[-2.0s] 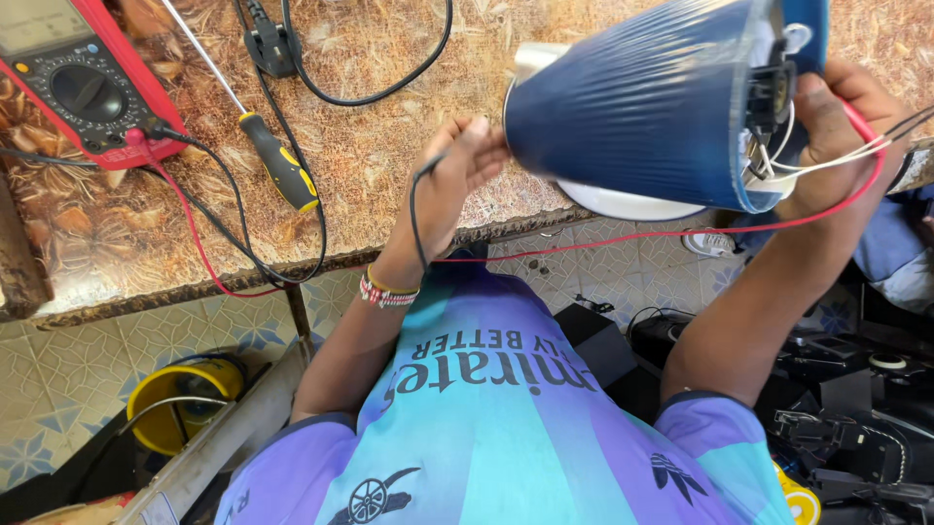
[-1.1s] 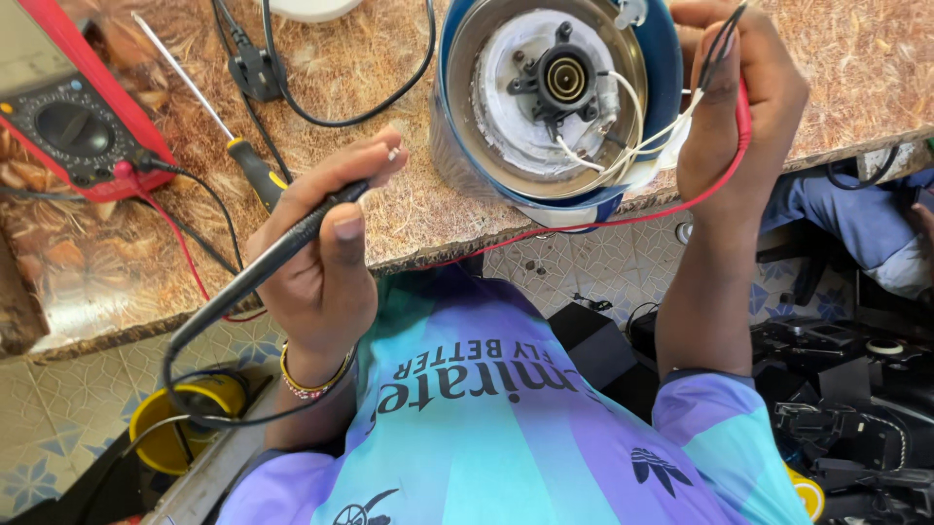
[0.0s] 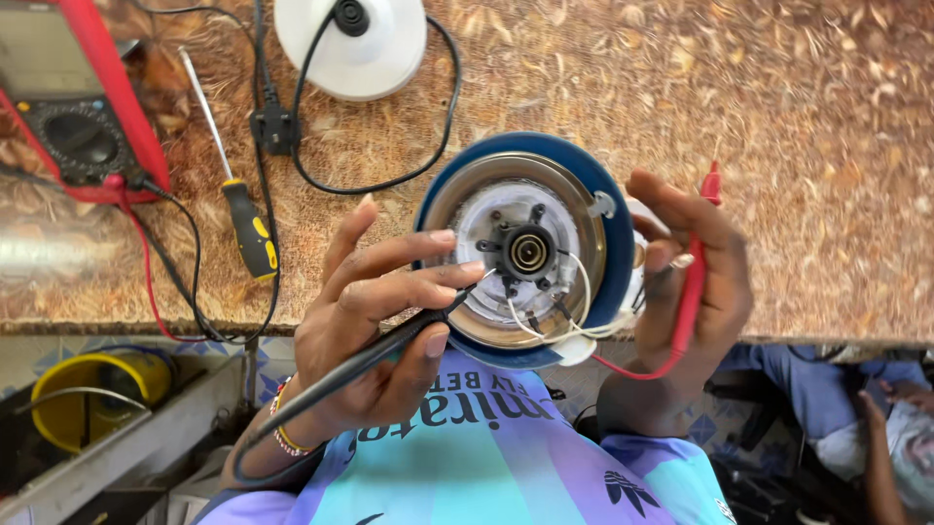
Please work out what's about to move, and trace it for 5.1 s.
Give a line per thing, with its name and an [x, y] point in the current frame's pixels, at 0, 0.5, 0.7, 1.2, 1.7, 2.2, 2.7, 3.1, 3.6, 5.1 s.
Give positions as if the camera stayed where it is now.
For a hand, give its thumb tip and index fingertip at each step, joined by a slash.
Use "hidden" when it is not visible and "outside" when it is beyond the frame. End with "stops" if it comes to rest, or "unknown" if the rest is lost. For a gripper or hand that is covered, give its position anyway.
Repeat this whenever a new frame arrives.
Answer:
blue electric kettle: [522, 248] [483, 232] [467, 233] [459, 223] [477, 230] [476, 219] [503, 222] [518, 224] [516, 224] [501, 224]
black multimeter probe: [382, 347] [351, 340] [346, 342] [330, 340] [317, 335] [314, 300] [371, 320] [385, 326] [389, 316] [389, 326]
red multimeter probe: [696, 260] [637, 210] [616, 215] [610, 208] [643, 214] [608, 215] [632, 251] [642, 253] [639, 252] [626, 238]
left hand: [432, 326]/[439, 302] [412, 330]/[430, 300] [415, 330]/[434, 296] [403, 321]/[411, 295] [396, 316]/[411, 295] [378, 288]/[388, 265] [434, 299]/[428, 280] [449, 311]/[439, 292] [438, 309]/[434, 276] [438, 307]/[431, 278]
right hand: [664, 246]/[668, 199] [601, 202]/[604, 163] [586, 203]/[590, 170] [584, 200]/[594, 171] [618, 210]/[631, 176] [582, 204]/[591, 176] [608, 237]/[608, 192] [626, 237]/[614, 195] [621, 242]/[615, 195] [601, 234]/[619, 200]

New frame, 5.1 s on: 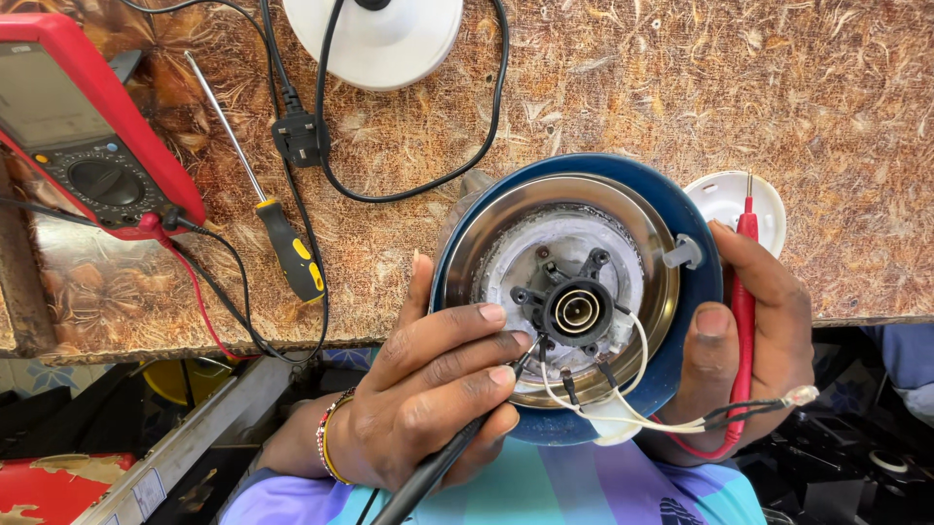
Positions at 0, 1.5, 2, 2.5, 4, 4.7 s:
blue electric kettle: [575, 296] [566, 297] [567, 305] [565, 308] [562, 314] [558, 314]
black multimeter probe: [450, 452] [432, 443] [456, 476] outside [389, 442] outside
red multimeter probe: [744, 306] [736, 310] [736, 322] [733, 329] [735, 338] [729, 338]
left hand: [505, 417]/[495, 385] [497, 406]/[485, 373] [527, 417]/[505, 387] [548, 450]/[522, 420] [497, 403]/[493, 368] [548, 452]/[523, 433]
right hand: [714, 315]/[729, 239] [706, 313]/[728, 245] [707, 326]/[722, 246] [704, 336]/[714, 248] [706, 338]/[712, 247] [698, 346]/[706, 251]

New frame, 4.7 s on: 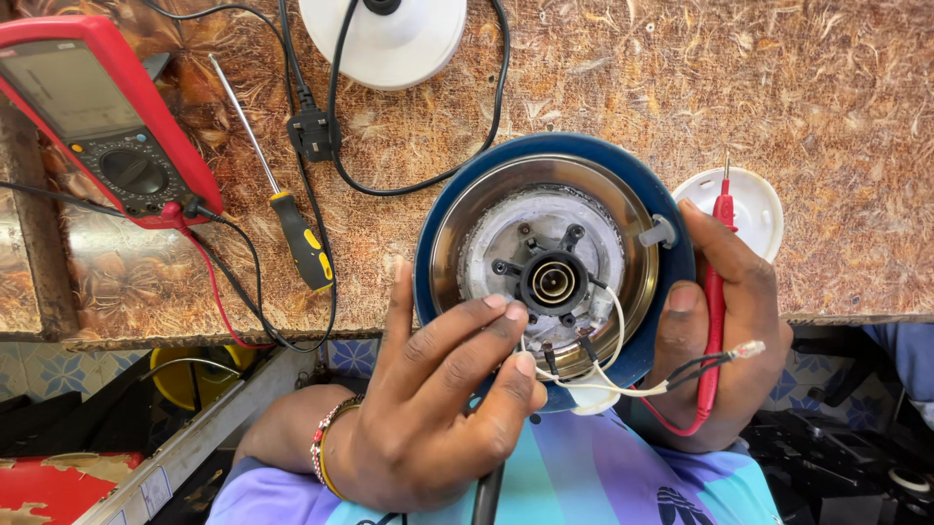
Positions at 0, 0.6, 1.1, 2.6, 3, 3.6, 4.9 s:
blue electric kettle: [555, 271] [549, 274] [546, 279] [530, 290] [531, 284] [531, 279] [523, 305]
black multimeter probe: [489, 484] [456, 392] [464, 313] [383, 423] [425, 473] [436, 407] [436, 406]
red multimeter probe: [715, 292] [709, 295] [706, 300] [696, 302] [694, 298] [693, 298] [731, 485]
left hand: [545, 396]/[521, 380] [535, 330]/[504, 332] [531, 310]/[500, 312] [473, 377]/[473, 348] [500, 409]/[482, 370] [516, 338]/[484, 346] [513, 361]/[473, 357]
right hand: [684, 295]/[694, 217] [676, 295]/[689, 219] [676, 301]/[685, 223] [663, 304]/[673, 222] [661, 301]/[671, 223] [660, 294]/[671, 221] [669, 456]/[682, 405]

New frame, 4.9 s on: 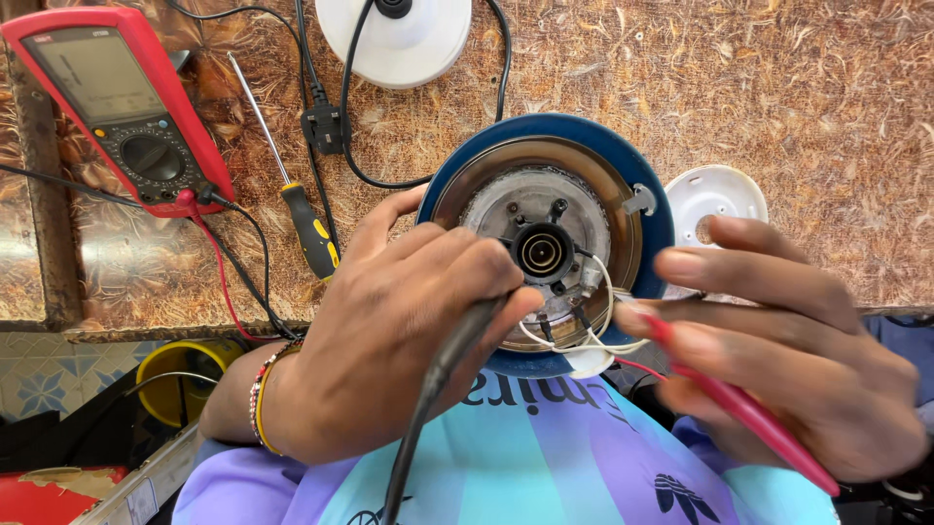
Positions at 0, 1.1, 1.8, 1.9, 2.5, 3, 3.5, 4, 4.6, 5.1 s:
blue electric kettle: [543, 245] [540, 241] [544, 236] [545, 236] [548, 243] [565, 249] [564, 227] [552, 216] [546, 233] [542, 236]
black multimeter probe: [463, 340] [480, 387] [483, 383] [483, 382] [468, 388] [406, 367] [425, 312] [430, 301] [415, 317] [418, 313]
red multimeter probe: [737, 401] [711, 340] [717, 337] [717, 336] [774, 308] [769, 317] [760, 264] [766, 243] [758, 290] [757, 260]
left hand: [534, 296]/[496, 296] [532, 319]/[510, 316] [536, 318]/[516, 308] [536, 319]/[516, 308] [538, 318]/[518, 312] [492, 338]/[483, 300] [501, 280]/[491, 257] [502, 275]/[489, 254] [509, 272]/[501, 252] [513, 269]/[505, 245]
right hand: [678, 387]/[690, 330] [623, 322]/[589, 280] [626, 321]/[593, 278] [625, 321]/[595, 276] [714, 313]/[652, 247] [683, 281]/[638, 253] [666, 237]/[642, 227] [687, 233]/[650, 234] [680, 268]/[650, 267] [655, 243]/[634, 246]

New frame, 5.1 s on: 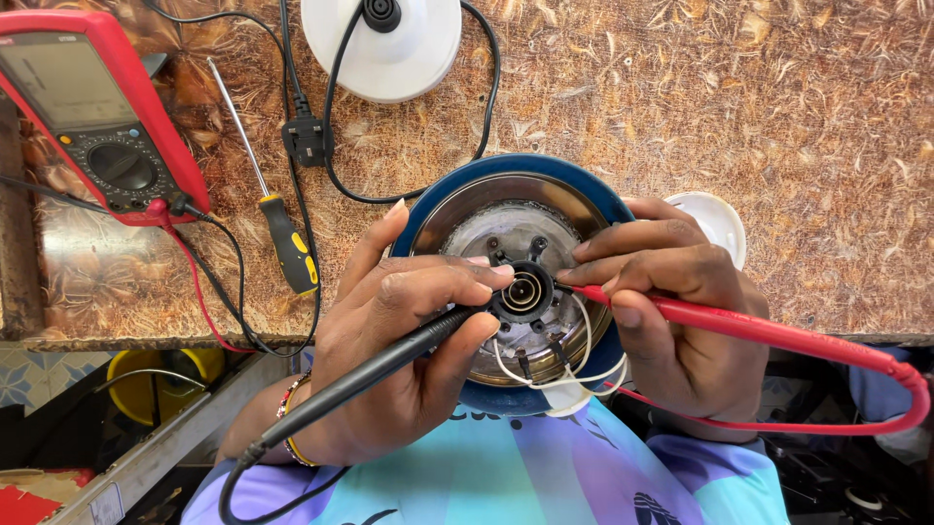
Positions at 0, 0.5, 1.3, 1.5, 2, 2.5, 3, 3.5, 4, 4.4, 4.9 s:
blue electric kettle: [515, 284] [523, 278] [518, 275] [519, 275] [526, 276] [520, 277] [532, 274] [555, 280] [597, 290] [618, 294] [605, 278]
black multimeter probe: [384, 365] [386, 362] [381, 358] [380, 357] [382, 357] [371, 351] [377, 350] [396, 304] [434, 201] [493, 327] [458, 226]
red multimeter probe: [727, 322] [744, 272] [730, 331] [726, 347] [742, 299] [734, 316] [698, 317] [791, 275] [797, 443] [731, 434] [718, 417]
left hand: [484, 321]/[477, 293] [491, 318]/[484, 291] [481, 315]/[476, 291] [484, 314]/[476, 291] [487, 315]/[480, 287] [471, 316]/[462, 291] [479, 313]/[470, 288] [500, 288]/[493, 257] [550, 156]/[529, 124] [569, 304]/[567, 269] [564, 237]/[560, 206]
right hand: [628, 299]/[608, 294] [643, 269]/[625, 267] [608, 318]/[608, 299] [604, 332]/[602, 305] [638, 298]/[619, 280] [613, 315]/[614, 290] [578, 312]/[587, 286] [737, 289]/[673, 260] [701, 393]/[697, 355] [667, 400]/[661, 356] [643, 389]/[678, 370]

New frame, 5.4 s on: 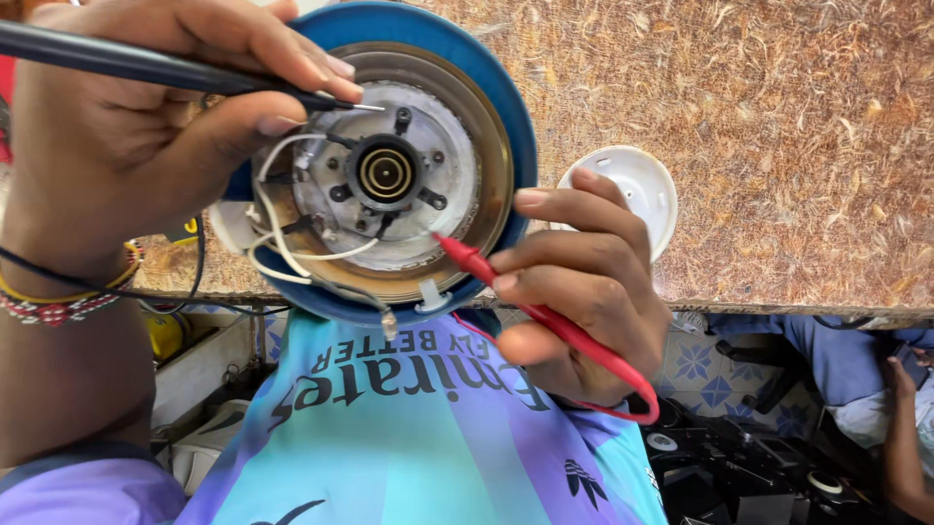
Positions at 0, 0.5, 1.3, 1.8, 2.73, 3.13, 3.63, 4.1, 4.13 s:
blue electric kettle: [376, 163] [386, 163] [374, 186] [370, 189] [372, 187] [370, 180] [320, 112] [324, 126] [323, 126]
black multimeter probe: [161, 70] [189, 84] [190, 260] [194, 269] [196, 283] [162, 258] [116, 48] [242, 84] [244, 87]
red multimeter probe: [552, 318] [540, 294] [531, 293] [526, 294] [527, 292] [522, 285] [480, 222] [485, 213] [484, 215]
left hand: [296, 99]/[313, 70] [285, 106]/[299, 78] [324, 245]/[330, 204] [314, 247]/[316, 205] [311, 241]/[314, 222] [302, 228]/[312, 191] [231, 54]/[271, 80] [213, 54]/[281, 91] [213, 55]/[279, 92]
right hand: [522, 354]/[505, 281] [514, 330]/[515, 270] [515, 332]/[517, 281] [512, 330]/[519, 283] [519, 328]/[526, 283] [516, 321]/[522, 275] [446, 218]/[463, 197] [443, 204]/[461, 186] [441, 209]/[460, 187]

